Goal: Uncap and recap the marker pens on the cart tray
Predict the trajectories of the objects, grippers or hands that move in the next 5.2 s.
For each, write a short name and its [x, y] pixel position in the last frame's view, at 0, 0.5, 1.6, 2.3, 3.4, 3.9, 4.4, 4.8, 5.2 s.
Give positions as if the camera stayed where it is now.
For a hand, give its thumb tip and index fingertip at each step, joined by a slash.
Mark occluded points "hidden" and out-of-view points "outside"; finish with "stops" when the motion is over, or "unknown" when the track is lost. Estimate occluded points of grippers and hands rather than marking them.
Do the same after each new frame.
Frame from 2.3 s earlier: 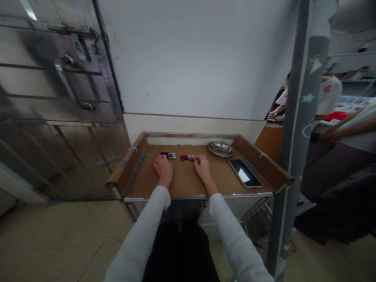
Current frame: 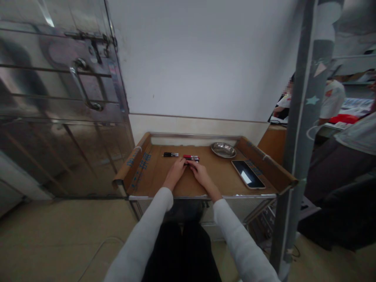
black-capped marker pen: [171, 156] [171, 156] [172, 155] [190, 161] [193, 162] [194, 164] [192, 160] stops
left hand: [185, 166]/[188, 165] [188, 166]/[191, 163] [173, 158]/[174, 155] [193, 165]/[194, 162] [191, 163]/[193, 159] [196, 167]/[198, 166] [190, 160]/[192, 159] [191, 165]/[193, 164] [186, 164]/[190, 164]
right hand: [191, 167]/[187, 161] [196, 168]/[196, 169] [194, 163]/[193, 164] [197, 159]/[194, 161] [197, 162]/[195, 161] [204, 158]/[198, 158] [203, 159]/[200, 159] [204, 159]/[204, 157] [194, 168]/[189, 162]

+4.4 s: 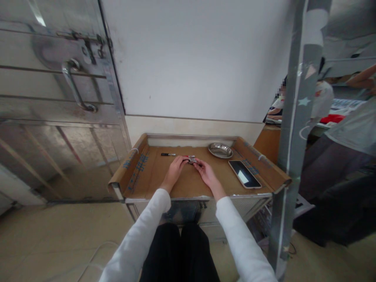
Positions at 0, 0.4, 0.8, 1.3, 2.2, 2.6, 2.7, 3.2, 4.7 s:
black-capped marker pen: [168, 154] [168, 154] [168, 154] [168, 154] [169, 157] [189, 160] [192, 161] [192, 162] [188, 167]
left hand: [187, 161]/[189, 160] [188, 165]/[191, 165] [184, 165]/[187, 165] [187, 167]/[188, 166] [169, 158]/[169, 157] [185, 161]/[188, 159] [191, 165]/[194, 161] [189, 163]/[190, 155] [185, 171]/[188, 169]
right hand: [200, 160]/[197, 160] [202, 160]/[202, 158] [191, 169]/[187, 163] [193, 167]/[191, 167] [200, 164]/[197, 163] [198, 159]/[194, 161] [199, 158]/[195, 162] [194, 162]/[193, 163] [191, 171]/[191, 168]

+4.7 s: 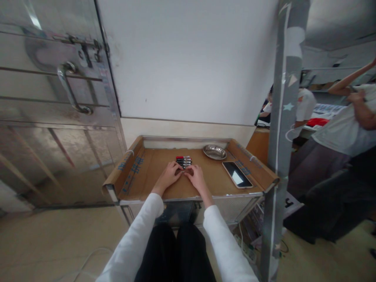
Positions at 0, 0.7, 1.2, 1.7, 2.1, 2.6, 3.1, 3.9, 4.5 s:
left hand: [180, 172]/[183, 170] [178, 168]/[178, 168] [163, 166]/[163, 165] [172, 165]/[172, 165] [182, 170]/[181, 172] [179, 172]/[180, 172] [179, 167]/[181, 168] [183, 170]/[184, 166] [183, 168]/[182, 166]
right hand: [186, 173]/[186, 170] [191, 167]/[187, 166] [199, 168]/[195, 166] [197, 167]/[193, 166] [190, 170]/[189, 169] [190, 166]/[189, 165] [187, 168]/[184, 167] [192, 166]/[189, 165] [193, 166]/[191, 165]

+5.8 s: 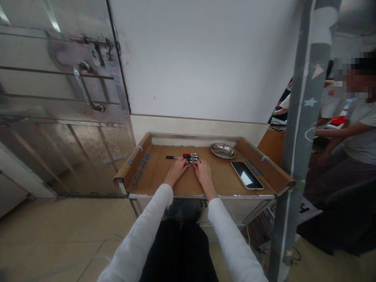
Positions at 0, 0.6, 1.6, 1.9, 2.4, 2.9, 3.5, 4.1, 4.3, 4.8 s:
black-capped marker pen: [190, 162] [190, 162] [188, 162] [187, 160] [174, 159] stops
left hand: [188, 166]/[189, 165] [189, 164]/[190, 165] [189, 164]/[190, 163] [188, 163]/[188, 161] [176, 160]/[178, 160] [185, 162]/[186, 161] [189, 165]/[190, 165] [189, 165]/[190, 161] [191, 166]/[189, 165] [188, 163]/[189, 162]
right hand: [195, 165]/[194, 165] [192, 165]/[190, 165] [195, 164]/[194, 158] [191, 170]/[192, 154] [198, 166]/[196, 160] [198, 164]/[198, 164] [193, 165]/[190, 165] [202, 163]/[200, 163] [203, 164]/[201, 164] [193, 165]/[192, 155]

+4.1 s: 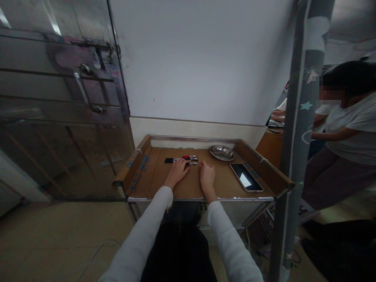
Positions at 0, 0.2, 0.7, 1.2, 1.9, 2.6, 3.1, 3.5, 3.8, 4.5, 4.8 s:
black-capped marker pen: [190, 163] [189, 168] [187, 163] [180, 162] [172, 161] stops
black-capped marker pen: [190, 159] [190, 159] [190, 159] [190, 159] [191, 158] [191, 159] [191, 159] [194, 163] [195, 162] [177, 164] [173, 161]
right hand: [201, 165]/[200, 165] [202, 166]/[200, 166] [193, 168]/[191, 157] [199, 166]/[196, 160] [198, 164]/[198, 163] [198, 161]/[194, 161] [203, 163]/[200, 162] [205, 164]/[203, 163] [205, 163]/[203, 162] [198, 165]/[195, 155] [202, 160]/[200, 157]

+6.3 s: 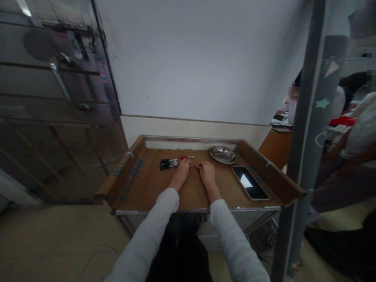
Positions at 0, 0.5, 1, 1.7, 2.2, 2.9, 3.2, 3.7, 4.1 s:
red-capped marker pen: [187, 157] [187, 157] [187, 157] [187, 157] [188, 158] [192, 168] [192, 167] [185, 166] [174, 167]
left hand: [191, 165]/[192, 165] [190, 162]/[193, 162] [192, 158]/[192, 159] [194, 160]/[192, 161] [191, 164]/[195, 158] [193, 170]/[194, 170] [189, 170]/[193, 169] [183, 170]/[189, 166] [177, 168]/[179, 166]
right hand: [198, 166]/[197, 167] [198, 165]/[196, 165] [197, 162]/[195, 163] [197, 162]/[195, 162] [200, 166]/[198, 165] [204, 169]/[202, 169] [202, 169]/[199, 169] [194, 181]/[189, 161] [219, 177]/[231, 164]

